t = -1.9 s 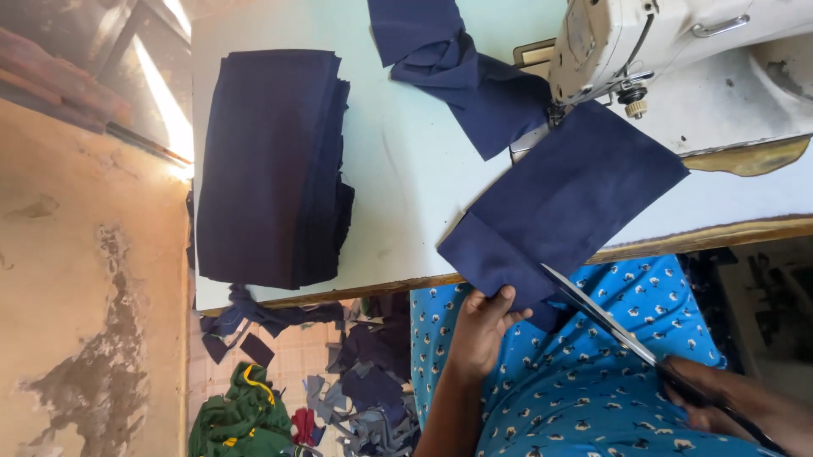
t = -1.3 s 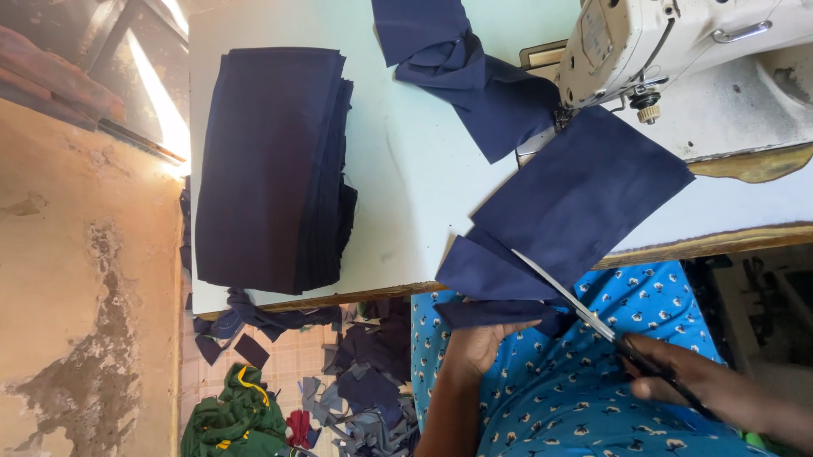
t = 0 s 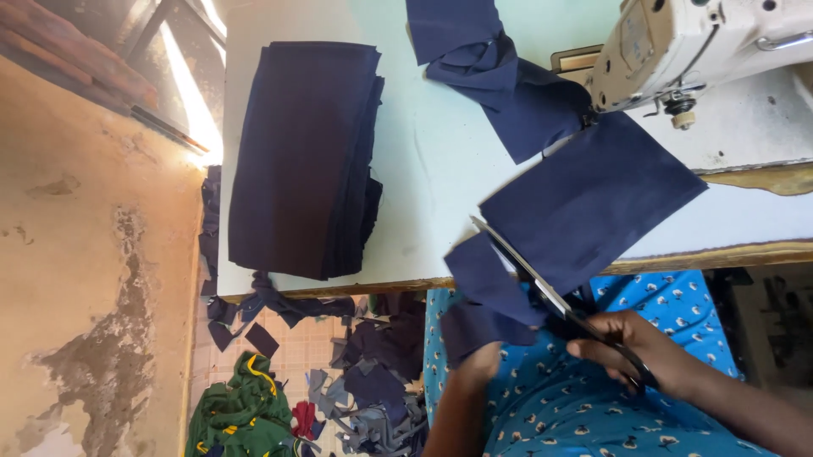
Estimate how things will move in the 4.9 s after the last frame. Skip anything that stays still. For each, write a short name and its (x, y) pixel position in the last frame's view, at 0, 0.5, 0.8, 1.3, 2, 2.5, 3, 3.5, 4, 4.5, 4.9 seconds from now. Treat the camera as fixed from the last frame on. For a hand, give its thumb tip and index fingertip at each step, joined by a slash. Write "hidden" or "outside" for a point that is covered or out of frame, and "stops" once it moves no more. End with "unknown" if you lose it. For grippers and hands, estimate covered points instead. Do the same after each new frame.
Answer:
black-handled tailor's scissors: (556, 302) outside (811, 135) outside stops
navy fabric piece: (592, 197) (592, 197) (593, 208) (600, 205) (604, 277) (640, 294) (657, 301) (717, 277) (571, 288) (575, 264) (579, 255)
left hand: (433, 366)/(435, 359) (438, 310)/(447, 317) (556, 278)/(558, 286) (546, 289)/(545, 294) (603, 271)/(591, 272) (575, 276)/(575, 258) (684, 293)/(673, 279) outside (576, 179)/(559, 171) (572, 163)/(544, 160) (576, 163)/(581, 147)
right hand: (569, 346)/(612, 359) (797, 252)/outside (800, 201)/outside (534, 255)/(542, 252) (641, 274)/(637, 278) (695, 293)/(692, 286) (671, 306)/(667, 331) (653, 320)/(639, 254) (586, 362)/(561, 342) (589, 332)/(561, 314) (583, 329)/(557, 310)

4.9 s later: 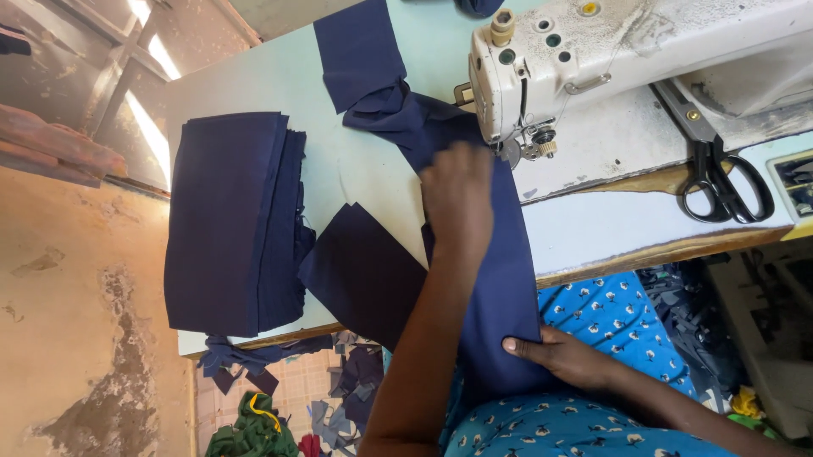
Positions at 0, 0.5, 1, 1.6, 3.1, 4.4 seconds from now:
navy fabric piece: (498, 269) (501, 265) (476, 218) (474, 182) (451, 117) (451, 117)
navy fabric piece: (361, 270) (361, 270) (361, 270) (361, 270) (375, 246) (583, 325)
left hand: (483, 183)/(483, 168) (516, 197)/(507, 163) (512, 256)/(521, 227) (503, 241)/(506, 223) (388, 246)/(388, 247) (503, 328)/(501, 303)
right hand: (508, 339)/(495, 320) (508, 328)/(493, 316) (512, 316)/(496, 309) (504, 330)/(504, 347) (531, 350)/(513, 357) (636, 289)/(661, 307)

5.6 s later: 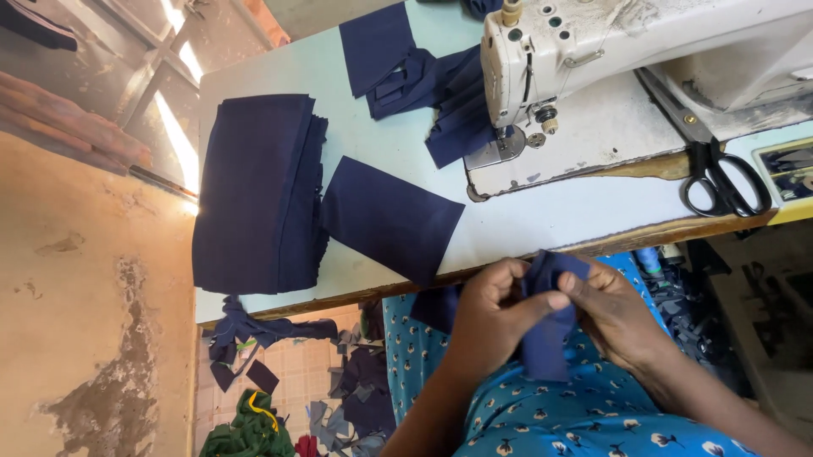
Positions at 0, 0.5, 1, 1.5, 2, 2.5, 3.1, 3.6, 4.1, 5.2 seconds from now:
chain of sewn navy fabric: (409, 84) (409, 84) (409, 84) (409, 84) (409, 84) (409, 84) (430, 55) (431, 36) stops
navy fabric piece: (546, 311) (680, 275) (504, 255) (512, 252) (489, 196) (489, 171) (483, 137) (443, 105) stops
navy fabric piece: (391, 218) (391, 218) (391, 218) (391, 218) (391, 218) (391, 218) (391, 218) (391, 218) (413, 232) (556, 260)
left hand: (567, 302)/(547, 289) (612, 253)/(645, 249) (482, 157)/(490, 144) (524, 180)/(512, 146) (504, 210)/(514, 181) (516, 212)/(507, 179) (474, 125)/(474, 105) (423, 112)/(423, 134) (465, 251)/(463, 250) (518, 294)/(516, 288)
right hand: (561, 285)/(564, 300) (637, 318)/(589, 256) (518, 321)/(504, 314) (513, 310)/(501, 301) (510, 285)/(497, 279) (512, 279)/(504, 309) (516, 276)/(505, 295) (525, 289)/(516, 300) (500, 278)/(487, 270) (537, 292)/(538, 281)

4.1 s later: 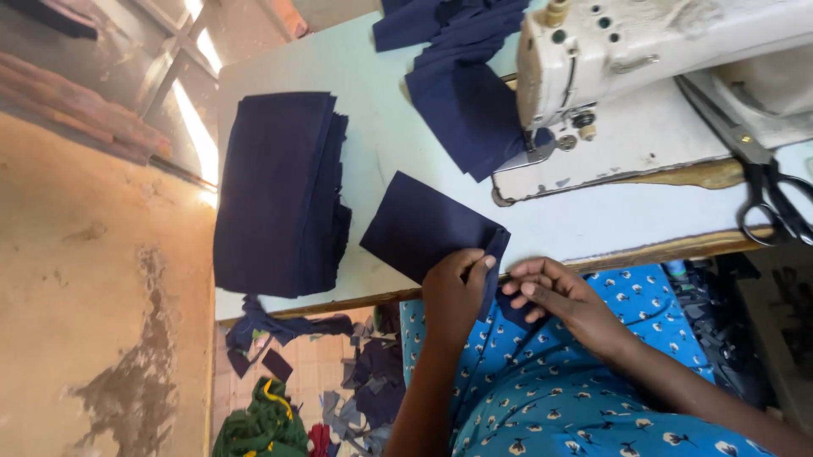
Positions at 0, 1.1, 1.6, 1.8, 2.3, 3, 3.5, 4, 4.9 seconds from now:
navy fabric piece: (432, 235) (583, 271) (585, 290) (552, 302) (548, 302) (503, 250) (518, 271) (522, 263) (513, 204)
left hand: (487, 258)/(484, 256) (543, 306)/(540, 299) (587, 327)/(549, 318) (506, 286)/(479, 268) (526, 273)/(535, 277) (490, 136)/(486, 128) (513, 166)/(529, 155) (542, 184)/(537, 152) (539, 233)/(531, 196)
right hand: (523, 287)/(509, 278) (563, 306)/(564, 295) (597, 316)/(581, 306) (585, 326)/(578, 308) (599, 309)/(593, 288) (528, 333)/(516, 332) (531, 311)/(516, 304) (531, 297)/(515, 298) (540, 283)/(523, 318)

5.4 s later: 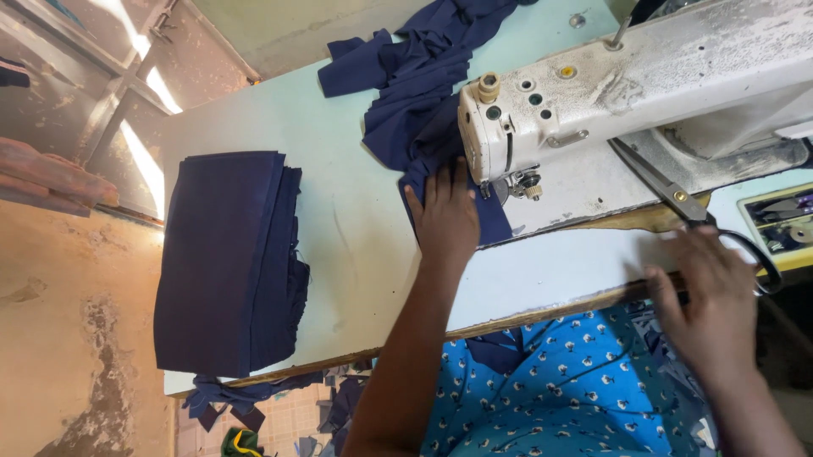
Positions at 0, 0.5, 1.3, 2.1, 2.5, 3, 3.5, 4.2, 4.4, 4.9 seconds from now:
black-handled tailor's scissors: (687, 206) (645, 150) hidden (646, 162) (646, 162) (646, 162) (646, 162) (646, 166) (662, 204) (710, 267)
chain of sewn navy fabric: (413, 74) (390, 65) (376, 118) stops
navy fabric piece: (464, 203) (442, 164) (424, 171) stops
thin bundle of navy fabric pieces: hidden hidden hidden (211, 266) (224, 252) (418, 306) (441, 305) (527, 273) (525, 270) (521, 268)
left hand: (469, 193)/(459, 159) (426, 110)/(402, 86) (249, 297)/(224, 288) (254, 294)/(222, 283) (240, 279)/(225, 268) (418, 345)/(421, 335) (451, 355)/(458, 346) (491, 379)/(474, 363) (472, 355)/(473, 349) (482, 330)/(489, 324)
right hand: (647, 275)/(658, 243) (618, 219)/(643, 167) (627, 192)/(616, 182) (555, 271)/(548, 262) (485, 316)/(479, 298) (516, 274)/(486, 260) (500, 276)/(516, 262) (667, 227)/(673, 201) (679, 251)/(691, 225) (695, 334)/(717, 318)

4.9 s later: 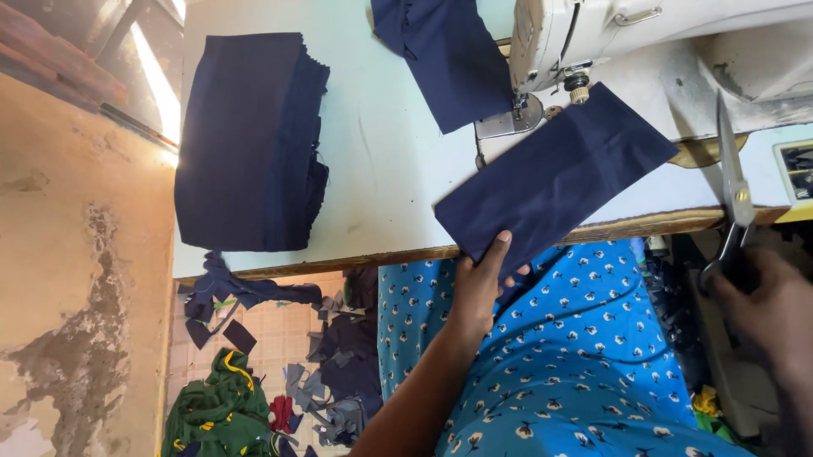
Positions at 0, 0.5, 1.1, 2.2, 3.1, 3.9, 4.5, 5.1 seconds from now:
black-handled tailor's scissors: (739, 201) (631, 340) (626, 352) (576, 296) (535, 261) (506, 243) (486, 232) (652, 366)
thin bundle of navy fabric pieces: (553, 178) (556, 178) (557, 179) (559, 186) (546, 184) (534, 185) (534, 188) (539, 196)
left hand: (505, 232)/(508, 238) (502, 230)/(510, 239) (503, 231)/(514, 243) (524, 257)/(520, 273) (512, 260)/(508, 270) (494, 258)/(492, 276) (495, 263)/(493, 275) (477, 267)/(481, 248)
right hand: (705, 274)/(729, 263) (688, 396)/(662, 423) (676, 411)/(661, 428) (589, 354)/(627, 357) (555, 320)/(553, 318) (529, 301)/(557, 301) (508, 286)/(538, 293) (702, 419)/(676, 402)

